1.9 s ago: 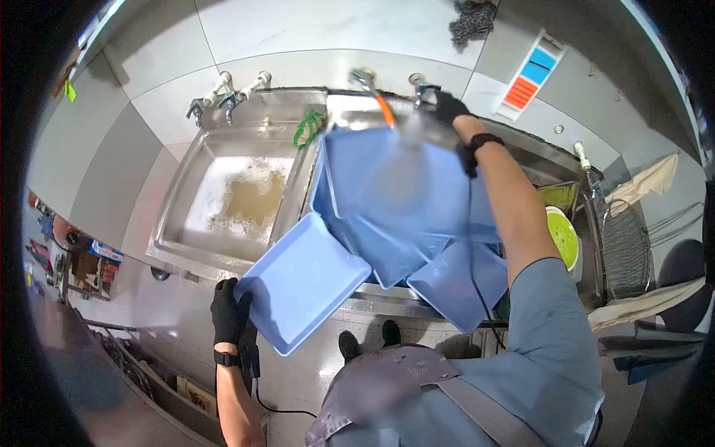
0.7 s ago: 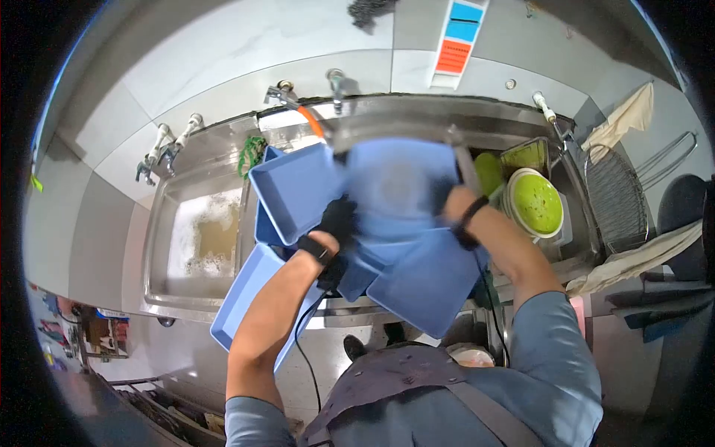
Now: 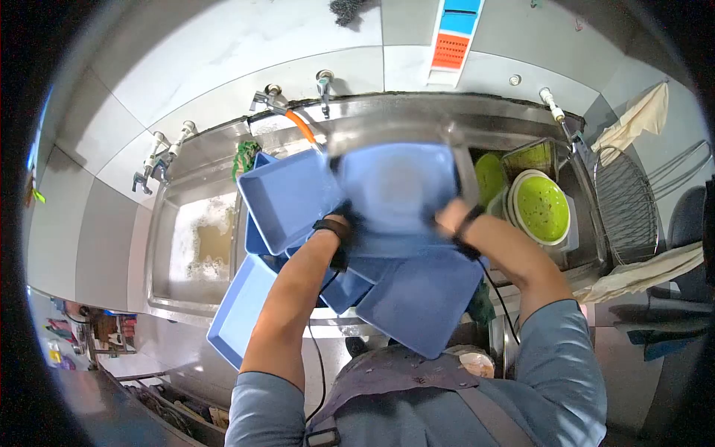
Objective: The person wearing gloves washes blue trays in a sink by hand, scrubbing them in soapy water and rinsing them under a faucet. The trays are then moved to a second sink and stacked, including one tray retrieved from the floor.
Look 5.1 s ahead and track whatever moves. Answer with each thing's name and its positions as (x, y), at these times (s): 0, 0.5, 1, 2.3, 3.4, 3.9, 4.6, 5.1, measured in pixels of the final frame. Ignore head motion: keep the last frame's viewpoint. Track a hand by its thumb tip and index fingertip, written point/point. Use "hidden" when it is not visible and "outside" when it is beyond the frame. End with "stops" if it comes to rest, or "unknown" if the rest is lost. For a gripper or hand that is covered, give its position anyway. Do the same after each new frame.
blue plastic tray: (398, 190) (390, 211) (394, 192) (401, 200) (389, 195) (381, 184) (339, 180) (310, 186)
blue plastic tray: (422, 302) (422, 302) (422, 302) (422, 302) (422, 302) (422, 302) (488, 239) (465, 188)
left hand: (361, 227)/(370, 213) (347, 174)/(339, 171) (353, 213)/(354, 208) (360, 216)/(350, 212) (348, 223)/(341, 195) (336, 196)/(332, 187) (292, 195)/(292, 177) (262, 209)/(257, 188)
right hand: (418, 212)/(405, 201) (420, 178)/(419, 170) (421, 214)/(418, 210) (455, 183)/(450, 174) (430, 226)/(425, 223) (468, 216)/(476, 208) (524, 197)/(527, 189) (506, 152)/(510, 146)

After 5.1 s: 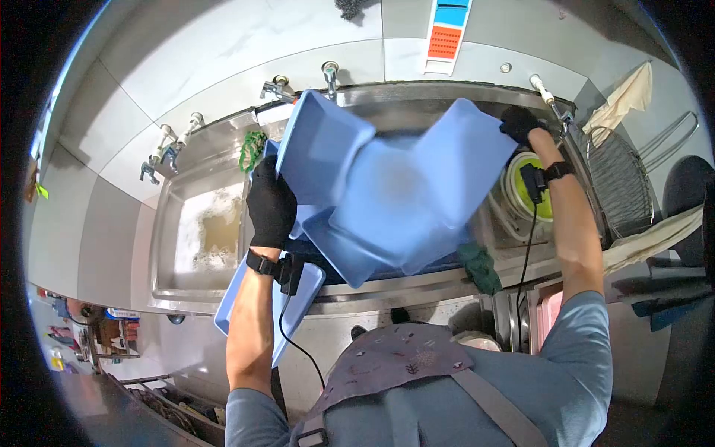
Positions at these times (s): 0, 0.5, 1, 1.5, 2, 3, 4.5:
blue plastic tray: (324, 151) (318, 141) (338, 140) (342, 158) (355, 168) (381, 195) (323, 166)
blue plastic tray: (464, 162) (417, 189) (404, 187) (417, 184) (444, 158) (435, 200) hidden
blue plastic tray: (385, 223) (385, 223) (385, 223) (385, 223) (385, 223) (385, 223) (368, 245)
left hand: (278, 176)/(273, 157) (275, 176)/(271, 155) (291, 170)/(288, 150) (293, 182)/(290, 166) (301, 191)/(300, 178) (340, 231)/(336, 215) (281, 196)/(275, 189)
right hand: (500, 129)/(504, 125) (438, 160)/(439, 160) (422, 175)/(424, 172) (458, 149)/(460, 142) (485, 118)/(487, 102) (451, 203)/(457, 200) (419, 237)/(420, 235)

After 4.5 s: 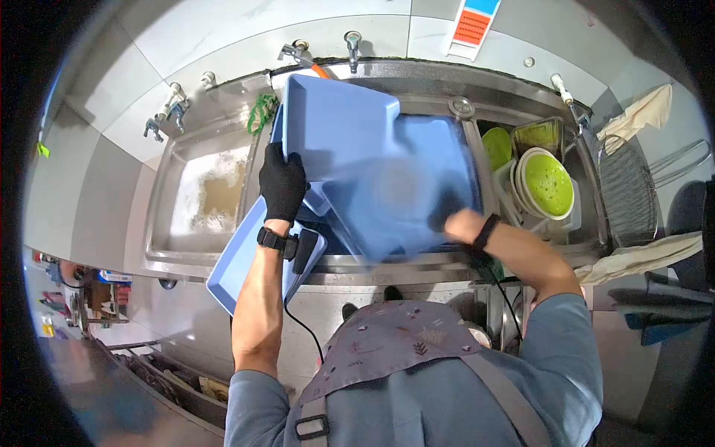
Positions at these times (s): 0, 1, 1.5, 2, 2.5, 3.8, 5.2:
blue plastic tray: (340, 130) (331, 127) (352, 144) (350, 145) (366, 129) (359, 156) (258, 265)
blue plastic tray: (382, 212) (422, 164) (428, 157) (421, 161) (451, 148) hidden hidden
left hand: (292, 156)/(287, 149) (284, 157)/(279, 149) (302, 164)/(294, 152) (301, 166)/(296, 150) (323, 162)/(314, 137) (298, 204)/(300, 185) (239, 317)/(235, 315)
right hand: (428, 214)/(429, 213) (434, 157)/(439, 145) (425, 201)/(423, 200) (436, 150)/(439, 136) (446, 112)/(453, 109) (412, 168)/(415, 150) (309, 204)/(311, 189)

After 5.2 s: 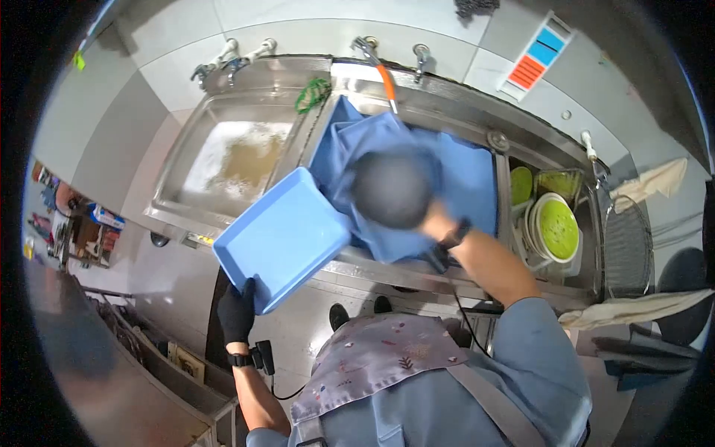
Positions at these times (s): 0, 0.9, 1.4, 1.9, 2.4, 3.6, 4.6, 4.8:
blue plastic tray: (281, 239) (266, 242) stops
large blue plastic tray: (460, 190) (471, 199) (480, 205) (476, 186) (478, 178) (500, 157) (473, 147) (461, 137)
left hand: (249, 286)/(243, 284) (427, 252)/(426, 235) (441, 255)/(442, 248) (436, 226)/(436, 216) (434, 204)/(432, 211) (458, 190)/(460, 159) (427, 144)/(428, 140) (423, 148)/(428, 136)
right hand: (357, 190)/(360, 178) (476, 229)/(469, 222) (499, 203)/(493, 188) (470, 227)/(468, 226) (491, 218)/(481, 211) (488, 142)/(484, 145) (503, 156)/(507, 157) (483, 171)/(484, 168)

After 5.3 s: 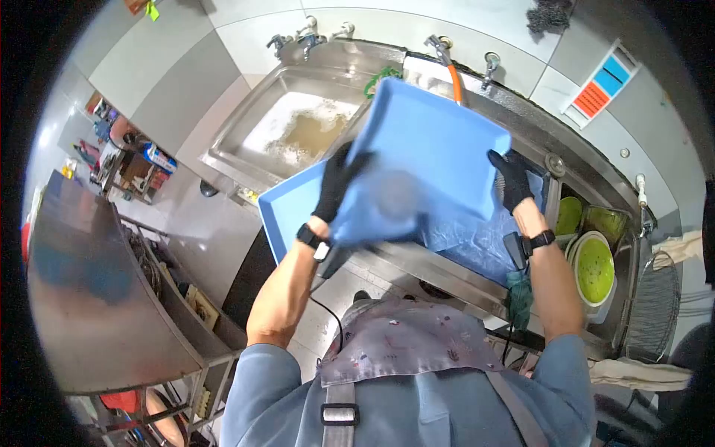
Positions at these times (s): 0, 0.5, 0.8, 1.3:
large blue plastic tray: (427, 156) (318, 202) (320, 206) (331, 203)
left hand: (368, 162)/(363, 149) (266, 243)/(262, 241) (275, 243)/(266, 229) (284, 208)/(274, 196)
right hand: (489, 161)/(489, 156) (356, 176)/(374, 166) (428, 143)/(433, 139) (488, 264)/(503, 250)

